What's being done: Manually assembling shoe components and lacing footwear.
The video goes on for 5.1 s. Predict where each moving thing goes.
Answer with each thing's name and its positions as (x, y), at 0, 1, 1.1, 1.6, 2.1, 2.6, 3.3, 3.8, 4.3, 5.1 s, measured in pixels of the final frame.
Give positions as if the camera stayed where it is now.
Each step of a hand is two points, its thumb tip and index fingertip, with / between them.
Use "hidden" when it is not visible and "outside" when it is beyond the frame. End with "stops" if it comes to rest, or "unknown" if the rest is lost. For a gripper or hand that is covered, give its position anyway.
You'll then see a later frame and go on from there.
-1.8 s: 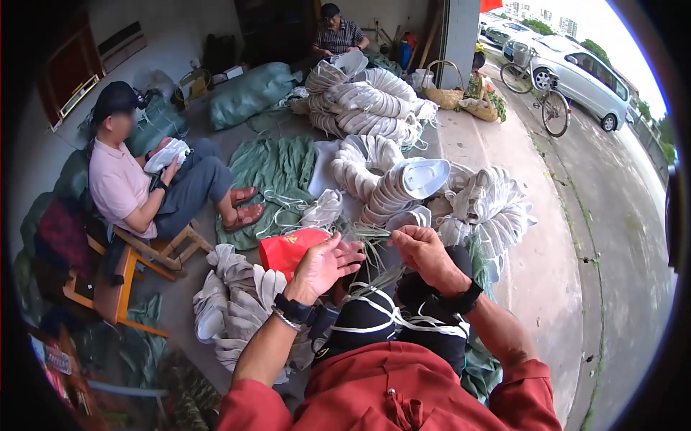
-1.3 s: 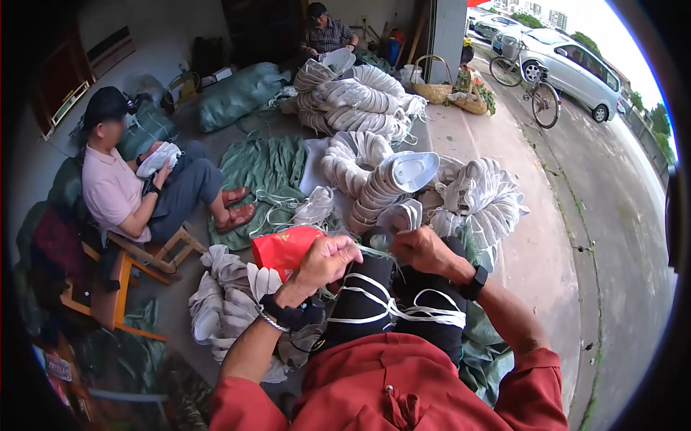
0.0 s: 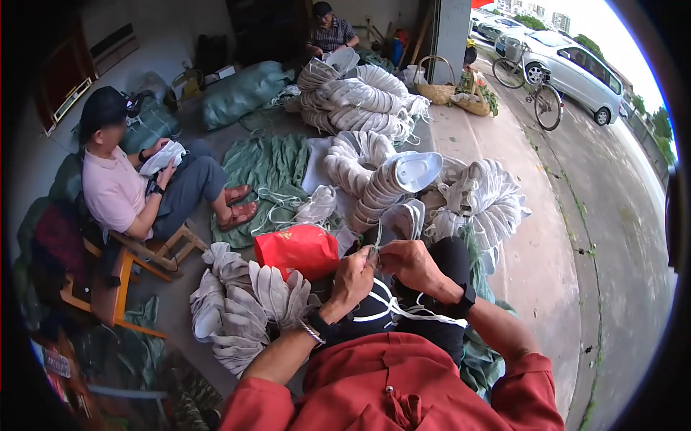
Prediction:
bunch of green plastic strands: (374, 255) (386, 265) (385, 270) (380, 270) (385, 262) (408, 267) (595, 285) (595, 285) hidden hidden
left hand: (374, 253)/(375, 254) (387, 273)/(384, 270) (380, 258)/(378, 261) (375, 251)/(376, 256) (379, 254)/(379, 261) (414, 284)/(417, 289) (393, 259)/(396, 247) (339, 271)/(340, 254) (327, 287)/(326, 285) (354, 281)/(330, 249)
right hand: (386, 262)/(380, 255) (393, 256)/(391, 250) (387, 273)/(388, 269) (395, 271)/(392, 269) (400, 263)/(399, 266) (419, 277)/(417, 275) (580, 327)/(576, 318) (485, 316)/(480, 313) (464, 307)/(459, 305) (422, 261)/(426, 251)

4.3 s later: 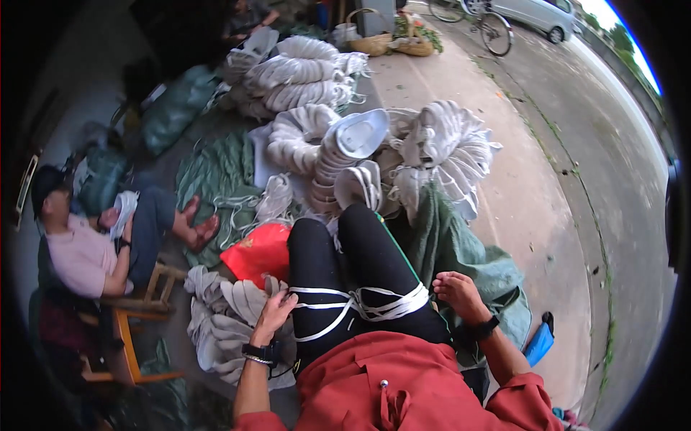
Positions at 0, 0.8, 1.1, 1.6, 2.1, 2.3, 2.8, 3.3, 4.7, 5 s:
empty green woven sack: (470, 264) (470, 264) (464, 270) (486, 295) (482, 245) stops
red bag with gold print: (259, 253) (259, 253) (259, 253) (259, 253) (259, 253) (259, 253) (258, 245) (253, 253) (231, 261) (231, 261)
left hand: (293, 296)/(294, 291) (314, 286)/(282, 258) (305, 285)/(271, 258) (308, 280)/(275, 253) (274, 275)/(258, 273) (248, 266)/(228, 274) (286, 238)/(288, 244) (233, 250)/(236, 254) (298, 230)/(291, 226) (260, 216)/(255, 220)
right hand: (446, 278)/(439, 277) (384, 240)/(388, 226) (413, 253)/(411, 239) (478, 295)/(482, 296) (400, 232)/(400, 231) (353, 249)/(354, 217) (345, 247)/(340, 214) (343, 245)/(342, 213) (358, 234)/(359, 206) unknown

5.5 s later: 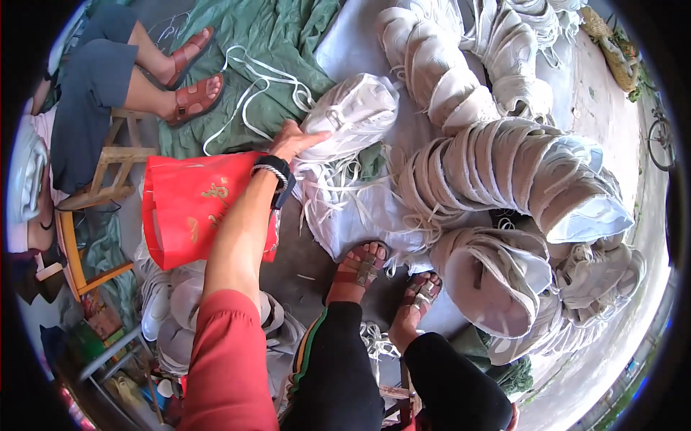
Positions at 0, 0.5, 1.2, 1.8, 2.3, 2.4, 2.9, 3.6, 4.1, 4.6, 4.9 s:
small bundle of white shoe uppers: (348, 116) (350, 127) outside outside (465, 398) (443, 387) (434, 426) outside (443, 421) (447, 427) outside
white shoelace: (265, 86) (335, 181) outside outside outside outside (410, 380) (403, 400) (402, 390) (431, 400) (416, 399)
left hand: (324, 137)/(301, 133) (337, 146)/(324, 124) outside unknown

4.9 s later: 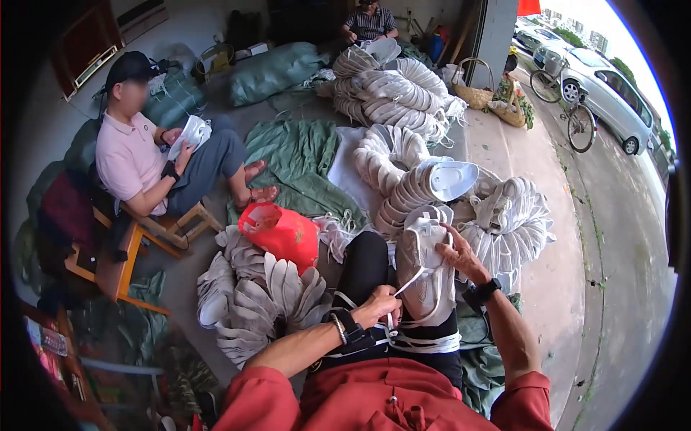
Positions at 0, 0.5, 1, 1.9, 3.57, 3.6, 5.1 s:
white shoelace: (411, 280) (429, 276) (425, 261) (406, 281) (433, 261) (427, 262) (407, 263)
left hand: (401, 302)/(400, 303) (433, 284)/(414, 290) (425, 279)/(413, 281) (371, 316)/(383, 343) (384, 282)/(390, 287) (391, 283)/(396, 291) (220, 281)/(218, 288)
right hand: (440, 246)/(441, 224) (433, 244)/(435, 223) (434, 240)/(435, 222) (414, 316)/(403, 303) (614, 280)/(606, 264) (615, 278)/(608, 263) (463, 258)/(458, 263)

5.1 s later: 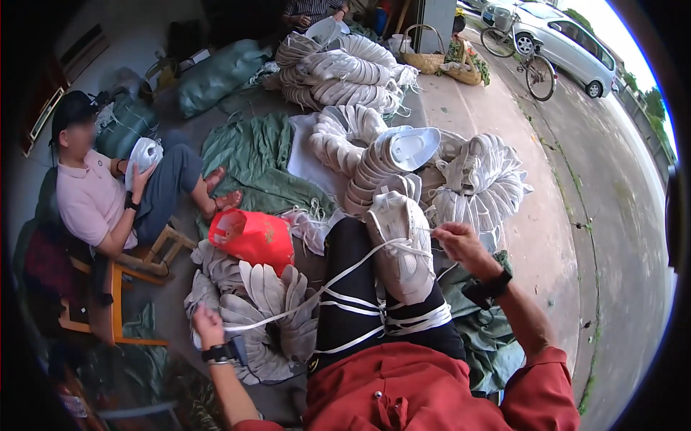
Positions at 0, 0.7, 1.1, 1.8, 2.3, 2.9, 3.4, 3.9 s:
white shoelace: (383, 246) (399, 249) (399, 249) (403, 248) (403, 243) (388, 250) (390, 248) hidden
left hand: (203, 300)/(203, 308) (373, 246)/(371, 250) (372, 247)/(370, 251) (382, 243)/(378, 246) (383, 241)/(380, 241) (384, 247)/(381, 250) (387, 246)/(381, 245) (374, 250)/(372, 235)
right hand: (441, 231)/(436, 237) (427, 244)/(426, 248) (424, 236)/(422, 241) (427, 232)/(424, 229) (422, 224)/(421, 220) (384, 240)/(381, 225) (388, 247)/(385, 238) (387, 245)/(387, 241)

